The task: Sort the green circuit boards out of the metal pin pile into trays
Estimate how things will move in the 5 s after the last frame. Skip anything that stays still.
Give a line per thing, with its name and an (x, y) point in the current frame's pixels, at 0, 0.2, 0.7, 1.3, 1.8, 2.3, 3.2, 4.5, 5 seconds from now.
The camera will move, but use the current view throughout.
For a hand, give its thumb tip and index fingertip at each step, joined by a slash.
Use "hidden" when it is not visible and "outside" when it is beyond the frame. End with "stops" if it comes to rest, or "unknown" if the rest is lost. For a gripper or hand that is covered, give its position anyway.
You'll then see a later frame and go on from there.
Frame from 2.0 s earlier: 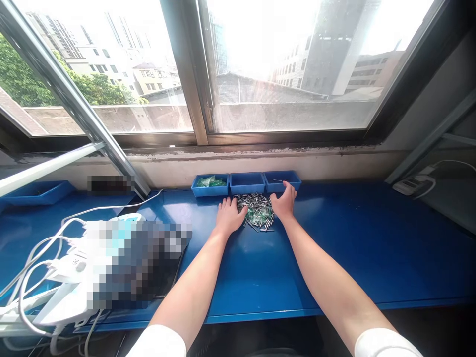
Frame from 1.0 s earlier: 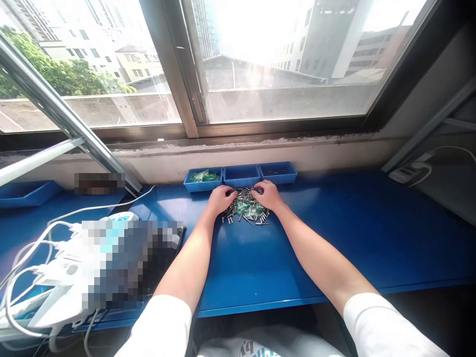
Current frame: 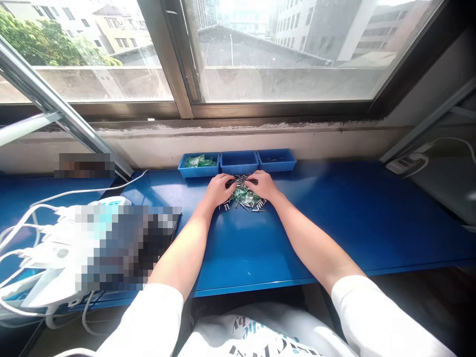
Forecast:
small metal pin: hidden hidden hidden (241, 179) (248, 170) (259, 164) hidden hidden hidden
left hand: (236, 183)/(236, 178) (236, 183)/(237, 179) (240, 182)/(242, 177) (234, 178)/(237, 180) (226, 175)/(228, 172) (221, 176)/(224, 174) (236, 185)/(238, 181) (239, 183)/(239, 181) (233, 180)/(238, 180)
right hand: (246, 182)/(245, 181) (247, 181)/(245, 183) (245, 177)/(243, 180) (242, 181)/(243, 181) (252, 175)/(249, 172) (262, 170)/(258, 167) (245, 181)/(244, 180) (242, 182)/(239, 184) (241, 180)/(239, 178)

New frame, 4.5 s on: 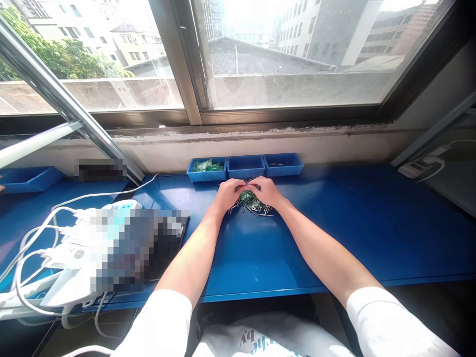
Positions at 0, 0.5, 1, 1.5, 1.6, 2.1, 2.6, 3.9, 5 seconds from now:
small metal pin: (246, 184) (245, 182) (264, 162) hidden hidden hidden hidden hidden hidden
left hand: (246, 187)/(247, 185) (241, 184)/(245, 184) (239, 182)/(240, 177) (240, 185)/(242, 180) (241, 185)/(242, 179) (244, 189)/(245, 184) (245, 187)/(246, 186) (245, 185)/(247, 185) (225, 179)/(228, 176)
right hand: (249, 186)/(246, 188) (249, 184)/(247, 182) (266, 174)/(264, 164) (262, 178)/(263, 164) (259, 180)/(258, 173) (250, 187)/(250, 185) (251, 186)/(249, 186) (249, 184)/(248, 185) (253, 181)/(251, 166)

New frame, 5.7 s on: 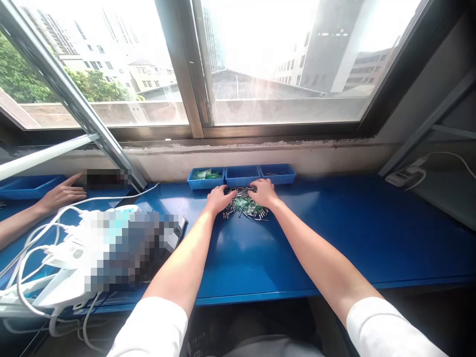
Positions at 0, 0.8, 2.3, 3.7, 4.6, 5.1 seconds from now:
left hand: (236, 191)/(229, 187) (244, 198)/(237, 190) (241, 191)/(244, 190) (233, 192)/(230, 191) (243, 197)/(242, 193) (248, 195)/(249, 194)
right hand: (250, 192)/(250, 186) (250, 195)/(249, 194) (250, 192)/(249, 190) (265, 186)/(268, 173) (251, 192)/(250, 195) (252, 184)/(254, 188)

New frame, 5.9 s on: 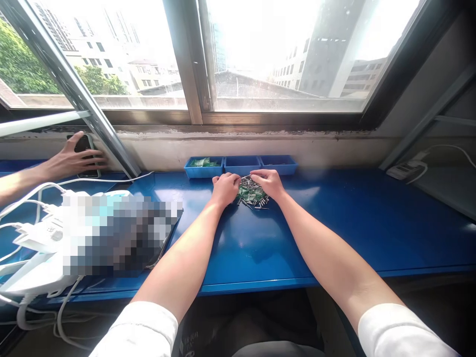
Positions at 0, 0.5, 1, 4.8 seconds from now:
left hand: (238, 179)/(241, 181) (231, 181)/(232, 179) (234, 183)/(234, 182) unknown
right hand: (252, 176)/(250, 174) (265, 174)/(273, 160) (258, 177)/(261, 165) unknown

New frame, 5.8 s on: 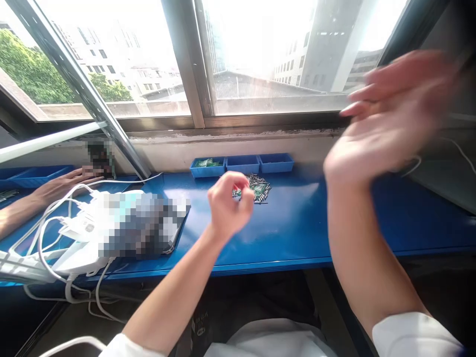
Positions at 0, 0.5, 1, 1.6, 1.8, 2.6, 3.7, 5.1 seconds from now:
left hand: (245, 180)/(247, 179) (232, 178)/(232, 176) (237, 180)/(236, 179) (245, 178)/(247, 176) (242, 177)/(246, 178) (229, 178)/(232, 176) (237, 179)/(235, 178) (244, 177)/(246, 176)

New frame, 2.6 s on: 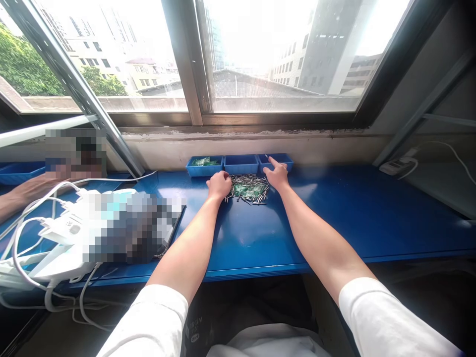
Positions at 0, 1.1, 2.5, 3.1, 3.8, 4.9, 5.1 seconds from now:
left hand: (228, 178)/(230, 176) (235, 179)/(233, 179) (243, 178)/(245, 176) (238, 176)/(241, 177) (225, 181)/(227, 180) (236, 183)/(237, 180) (237, 182)/(238, 179)
right hand: (266, 169)/(268, 159) (247, 184)/(247, 182) (245, 174)/(248, 171) (247, 174)/(246, 174) (262, 173)/(269, 161) (246, 185)/(245, 186) (247, 183)/(245, 185)

